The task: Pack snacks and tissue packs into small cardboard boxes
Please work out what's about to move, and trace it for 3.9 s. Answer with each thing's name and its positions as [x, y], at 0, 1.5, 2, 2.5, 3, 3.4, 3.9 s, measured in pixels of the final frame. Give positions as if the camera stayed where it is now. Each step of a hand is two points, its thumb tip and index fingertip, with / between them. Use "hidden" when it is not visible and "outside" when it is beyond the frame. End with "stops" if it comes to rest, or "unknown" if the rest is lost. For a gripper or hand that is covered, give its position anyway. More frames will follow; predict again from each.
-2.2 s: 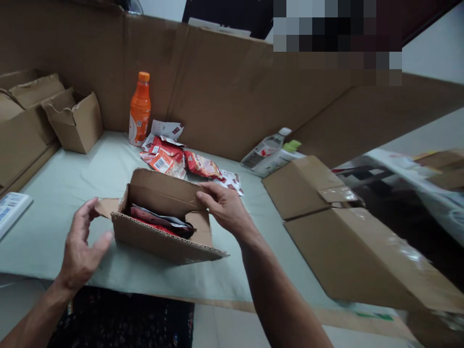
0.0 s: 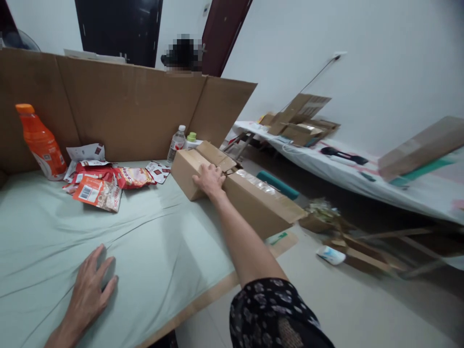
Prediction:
small cardboard box with torn flaps: outside outside outside outside outside [68, 255] [77, 261]
red and yellow snack bag: [134, 177] [134, 177] [134, 177] [134, 177] [134, 177] [134, 177] [90, 181]
white packet with maroon label: [164, 167] [153, 174] [124, 162] [112, 177] stops
white packet with maroon label: [155, 174] [155, 174] [155, 174] [135, 189] [136, 187] [133, 186] [129, 187]
left hand: [110, 272]/[113, 260] [108, 288]/[119, 269] [117, 299]/[122, 276] outside outside outside outside
right hand: [195, 176]/[200, 169] [153, 181]/[154, 174] [131, 176]/[130, 174] [136, 199]/[138, 194] [139, 198]/[140, 194] [138, 199]/[138, 193] [101, 190]/[96, 186]

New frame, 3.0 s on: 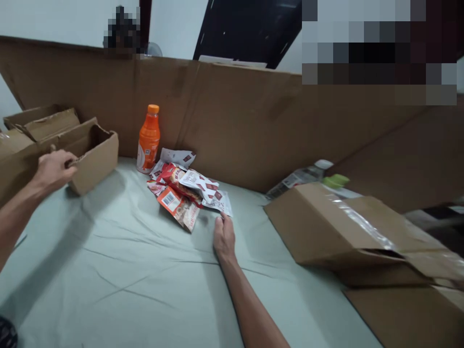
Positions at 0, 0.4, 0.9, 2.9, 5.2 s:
small cardboard box with torn flaps: [93, 159] [137, 239] [142, 247] [148, 271] [150, 264]
red and yellow snack bag: [174, 178] [174, 178] [173, 176] [153, 278] [157, 279]
white packet with maroon label: [198, 181] [198, 181] [198, 181] [227, 175] [144, 265]
left hand: [73, 154]/[74, 163] [66, 283]/[83, 290] [71, 273]/[91, 278] [95, 301]/[134, 284] [112, 298]/[115, 300]
right hand: [219, 217]/[218, 211] [219, 219]/[218, 210] [181, 190]/[177, 183] [234, 177]/[230, 181] unknown

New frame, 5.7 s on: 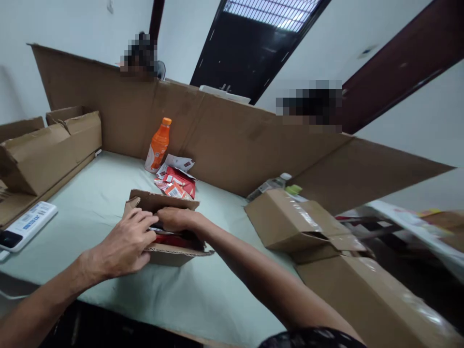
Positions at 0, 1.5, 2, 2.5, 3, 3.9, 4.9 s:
small cardboard box with torn flaps: [167, 232] [159, 232] [172, 237] [317, 278] [336, 284] stops
small cardboard box with worn tape: [38, 157] [38, 157] [38, 157] [38, 157] [38, 157] [80, 176] [150, 237]
left hand: [145, 244]/[150, 243] [132, 223]/[143, 214] [147, 229]/[154, 208] [161, 265]/[173, 256] [147, 279]/[160, 264] [76, 179]/[76, 173] [135, 239]/[123, 196]
right hand: [162, 222]/[153, 226] [174, 249]/[168, 216] [197, 267]/[189, 226] [341, 293]/[356, 282] [237, 257]/[238, 246] [173, 239]/[169, 231] [194, 189]/[189, 184]

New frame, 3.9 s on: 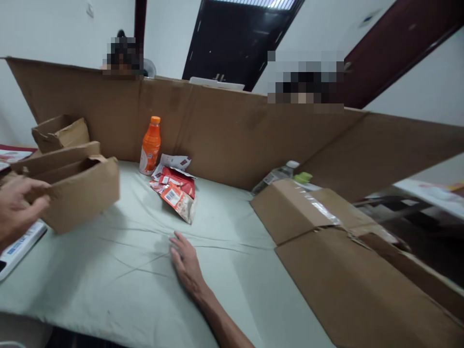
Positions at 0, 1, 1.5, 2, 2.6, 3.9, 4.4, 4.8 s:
small cardboard box with worn tape: [72, 189] [154, 231] [157, 234] [161, 242] [169, 258] [181, 269] [185, 269] [189, 268]
red snack bag: [178, 181] [177, 177] [199, 173] [238, 278] [253, 255] [159, 243] [184, 271] [183, 268]
left hand: [53, 198]/[54, 191] [128, 254]/[114, 208] [129, 256]/[122, 212] unknown
right hand: [171, 249]/[168, 239] [192, 191]/[187, 186] [205, 179]/[202, 176] [249, 273]/[238, 268] [262, 262]/[258, 257] [180, 251]/[181, 261] [213, 229]/[199, 230] [201, 206]/[194, 201]

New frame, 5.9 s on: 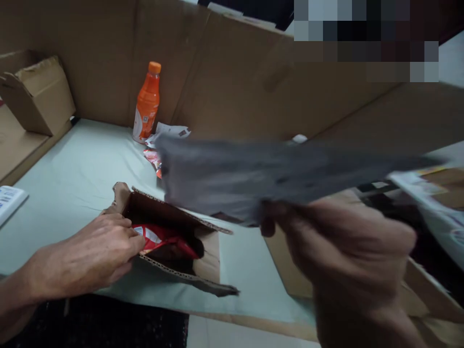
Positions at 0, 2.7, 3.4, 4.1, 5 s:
small cardboard box with worn tape: [173, 242] [170, 242] [149, 259] [159, 248] [401, 243]
white packet with maroon label: [173, 131] hidden [151, 231] hidden hidden
left hand: [127, 252]/[130, 260] [123, 259]/[140, 257] [117, 259]/[135, 256] [121, 224]/[132, 203] [173, 235]/[184, 213]

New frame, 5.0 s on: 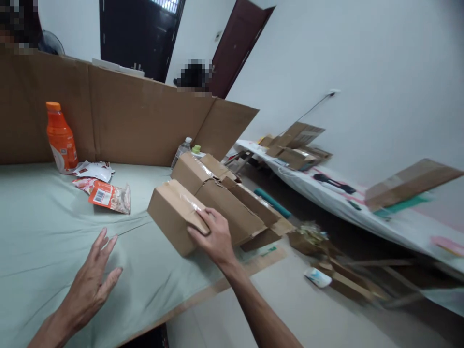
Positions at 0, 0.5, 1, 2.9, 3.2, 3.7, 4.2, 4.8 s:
small cardboard box with worn tape: [178, 216] [168, 181] [163, 187] stops
small cardboard box with ragged edges: outside outside outside [47, 280] [53, 277] [73, 277] [88, 276] [80, 273]
orange snack bag with barcode: [110, 197] [110, 197] [104, 207] [135, 189] [32, 300] [53, 288] [72, 278] hidden
pink snack packet: [86, 185] [86, 185] [86, 185] [86, 185] [86, 185] [86, 185] [94, 191] [38, 269]
left hand: [114, 265]/[118, 239] [109, 300]/[124, 282] [22, 294]/[29, 264] outside outside unknown
right hand: [190, 227]/[193, 212] [165, 200]/[171, 188] [111, 217]/[119, 205] [132, 216]/[132, 219] [82, 273]/[84, 282] [87, 199]/[83, 205] [99, 193]/[104, 198] [76, 257]/[81, 260]

